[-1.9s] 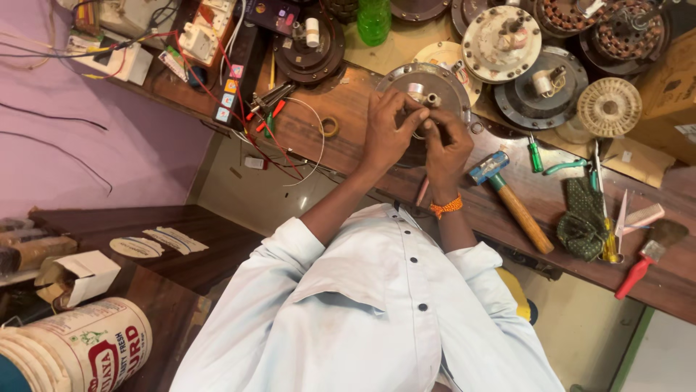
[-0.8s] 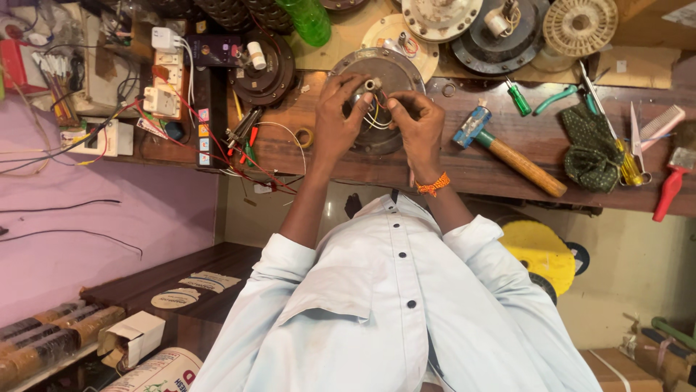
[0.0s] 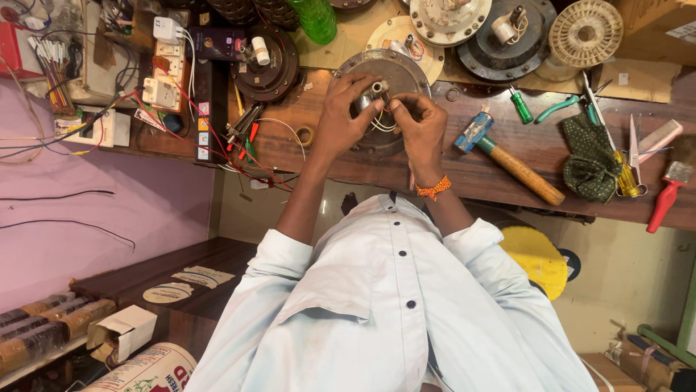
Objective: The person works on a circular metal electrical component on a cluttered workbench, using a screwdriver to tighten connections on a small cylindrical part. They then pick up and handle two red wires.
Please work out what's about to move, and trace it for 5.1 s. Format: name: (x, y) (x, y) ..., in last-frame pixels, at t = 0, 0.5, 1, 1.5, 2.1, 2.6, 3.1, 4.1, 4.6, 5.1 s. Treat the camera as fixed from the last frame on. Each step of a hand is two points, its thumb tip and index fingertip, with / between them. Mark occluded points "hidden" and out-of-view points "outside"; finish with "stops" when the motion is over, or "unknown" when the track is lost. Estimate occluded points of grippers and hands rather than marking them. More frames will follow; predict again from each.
green-handled screwdriver: (519, 105) (526, 101) (489, 110) (399, 127) (399, 128) (410, 114) (403, 119) (394, 119) stops
round grey fan motor with silver capacitor: (380, 98) (380, 100) (368, 104) (360, 106) stops
left hand: (383, 104)/(380, 76) (387, 124)/(383, 76) (371, 130)/(374, 86) (353, 131)/(359, 92) (351, 131)/(358, 96) (348, 133)/(356, 97) (348, 135)/(355, 101) (350, 112)/(357, 97) (353, 110)/(359, 95) (354, 108)/(360, 94)
right hand: (394, 100)/(392, 97) (528, 63)/(528, 72) (484, 106)/(485, 95) (388, 129)/(392, 117) (388, 131)/(390, 121) (396, 123)/(407, 108) (391, 119)/(395, 112) (383, 115)/(401, 128) (380, 120)/(397, 113) (382, 113)/(394, 122)

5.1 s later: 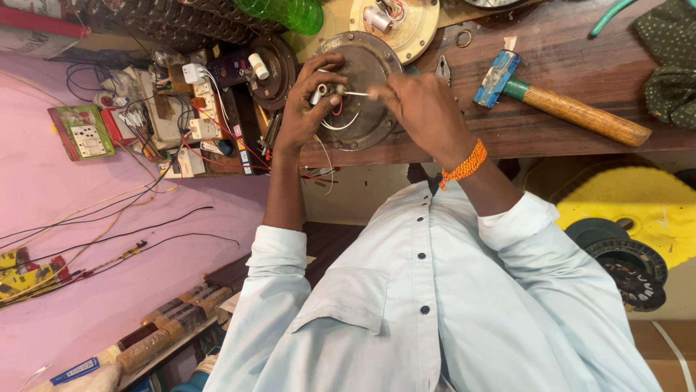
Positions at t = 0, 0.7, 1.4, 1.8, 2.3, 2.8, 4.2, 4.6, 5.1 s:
green-handled screwdriver: (381, 96) (377, 90) (373, 83) (375, 84) (385, 82) (416, 63) (373, 106) (380, 101) (371, 101)
left hand: (343, 97)/(347, 79) (343, 93)/(335, 63) (347, 97)/(340, 70) (350, 102)/(343, 73) (353, 101)/(346, 72) (351, 97)/(352, 72) (333, 107)/(332, 86) stops
right hand: (371, 94)/(390, 97) (356, 97)/(366, 92) (358, 90)/(371, 96) (359, 91)/(370, 99) (369, 88)/(374, 92) (396, 66)/(396, 57) (366, 109)/(378, 107) (372, 97)/(388, 115) (359, 114)/(378, 94)

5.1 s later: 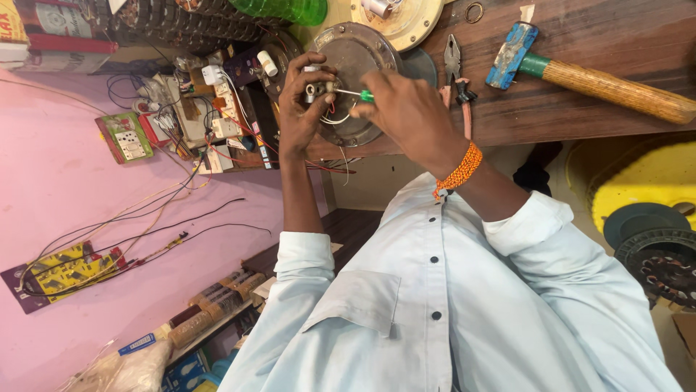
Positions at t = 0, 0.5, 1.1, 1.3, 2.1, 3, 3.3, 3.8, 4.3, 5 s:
green-handled screwdriver: (365, 96) (367, 93) (370, 91) (363, 94) (363, 93) (365, 91) (368, 90) (385, 80) (385, 98) (383, 104)
left hand: (335, 98)/(332, 80) (336, 98)/(333, 80) (335, 99)/(333, 79) (336, 98)/(334, 80) (335, 100)/(332, 82) (332, 99)/(330, 82) (331, 101)/(329, 84) (333, 104)/(326, 68) (339, 115)/(316, 56) (346, 100)/(307, 61)
right hand: (354, 110)/(373, 88) (357, 109)/(376, 85) (361, 89)/(386, 88) (356, 108)/(375, 87) (353, 96)/(381, 84) (353, 100)/(361, 73) (353, 84)/(383, 82) (368, 86)/(386, 67) (374, 104)/(379, 90) (376, 109)/(382, 95)

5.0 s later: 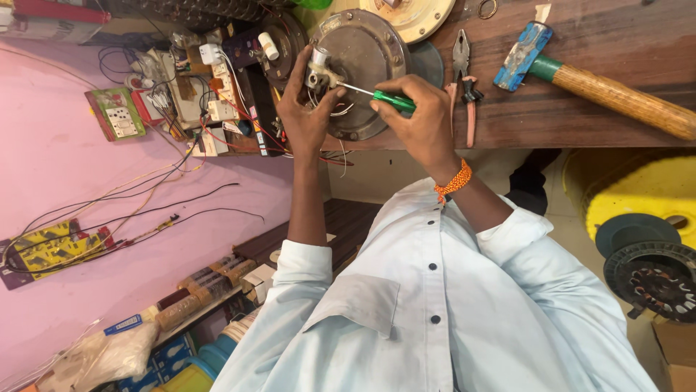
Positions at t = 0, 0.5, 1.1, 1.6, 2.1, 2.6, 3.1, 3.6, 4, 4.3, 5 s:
green-handled screwdriver: (383, 98) (379, 100) (380, 89) (373, 85) (378, 86) (407, 105) (414, 81) (386, 65) (364, 30) (362, 55) (359, 63)
round grey fan motor with silver capacitor: (348, 75) (351, 74) (351, 75) (350, 74) (353, 74) (354, 73) (356, 72) (359, 71) (351, 77) (358, 82) (354, 97)
left hand: (345, 91)/(307, 47) (347, 88)/(307, 47) (349, 87)/(308, 48) (321, 83)/(305, 50) (314, 82)/(307, 49) (340, 108)/(306, 85) (347, 79)/(341, 71) (353, 63)/(330, 32) (346, 72)/(298, 42) (348, 88)/(328, 66) (349, 119)/(330, 93)
right hand: (375, 102)/(382, 89) (371, 107)/(380, 90) (361, 100)/(386, 83) (366, 91)/(391, 89) (370, 90)/(379, 62) (383, 102)/(387, 94) (378, 79)/(383, 73) (370, 62)/(365, 55) (365, 44)/(344, 41) (376, 52)/(349, 52) (349, 92)/(347, 91)

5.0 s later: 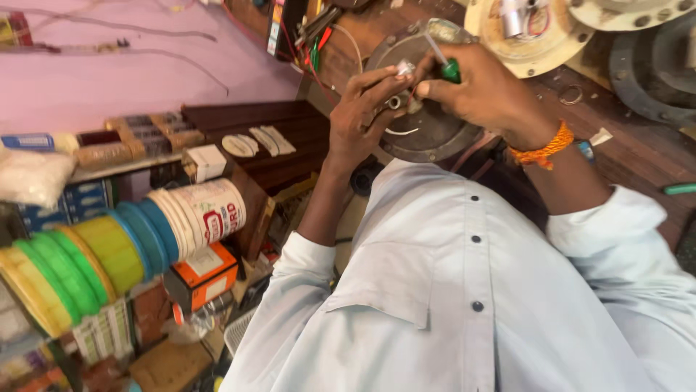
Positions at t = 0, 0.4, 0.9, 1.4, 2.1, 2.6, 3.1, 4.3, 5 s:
green-handled screwdriver: (447, 68) (449, 79) (451, 100) (452, 95) (444, 110) (447, 114) (444, 122) (441, 120) (491, 121)
round grey fan motor with silver capacitor: (419, 96) (420, 99) (418, 99) (421, 95) (420, 98) (421, 95) (419, 96) (421, 95) (431, 82)
left hand: (398, 108)/(400, 80) (395, 117)/(383, 99) (381, 126)/(357, 102) (392, 127)/(375, 97) (375, 132)/(352, 87) (399, 157)/(331, 99) (388, 154)/(334, 113) (399, 146)/(384, 105) (414, 105)/(412, 67)
right hand: (418, 91)/(416, 84) (418, 96)/(417, 91) (418, 103)/(419, 96) (418, 98)/(419, 91) (417, 111)/(421, 108) (419, 116)/(420, 110) (417, 116)/(422, 103) (417, 121)/(419, 118) (481, 123)/(485, 107)

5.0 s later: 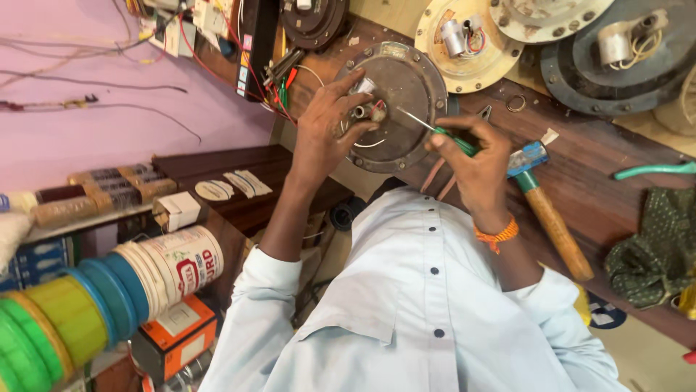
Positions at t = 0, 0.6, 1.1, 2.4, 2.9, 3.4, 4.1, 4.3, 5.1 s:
green-handled screwdriver: (444, 135) (431, 139) (417, 135) (410, 137) (412, 139) (407, 145) (404, 145) (403, 139) (409, 137)
left hand: (374, 129)/(367, 94) (377, 121)/(368, 88) (371, 119)/(366, 87) (369, 116)/(370, 85) (368, 115)/(373, 84) (369, 116)/(377, 86) (368, 116)/(376, 87) (369, 117)/(377, 85) (369, 113)/(378, 82)
right hand: (435, 137)/(436, 124) (419, 138)/(424, 128) (416, 128)/(416, 144) (401, 130)/(424, 145) (400, 136)/(421, 139) (388, 156)/(414, 140) (385, 146)/(414, 133) (396, 132)/(418, 145) (403, 129)/(424, 144)

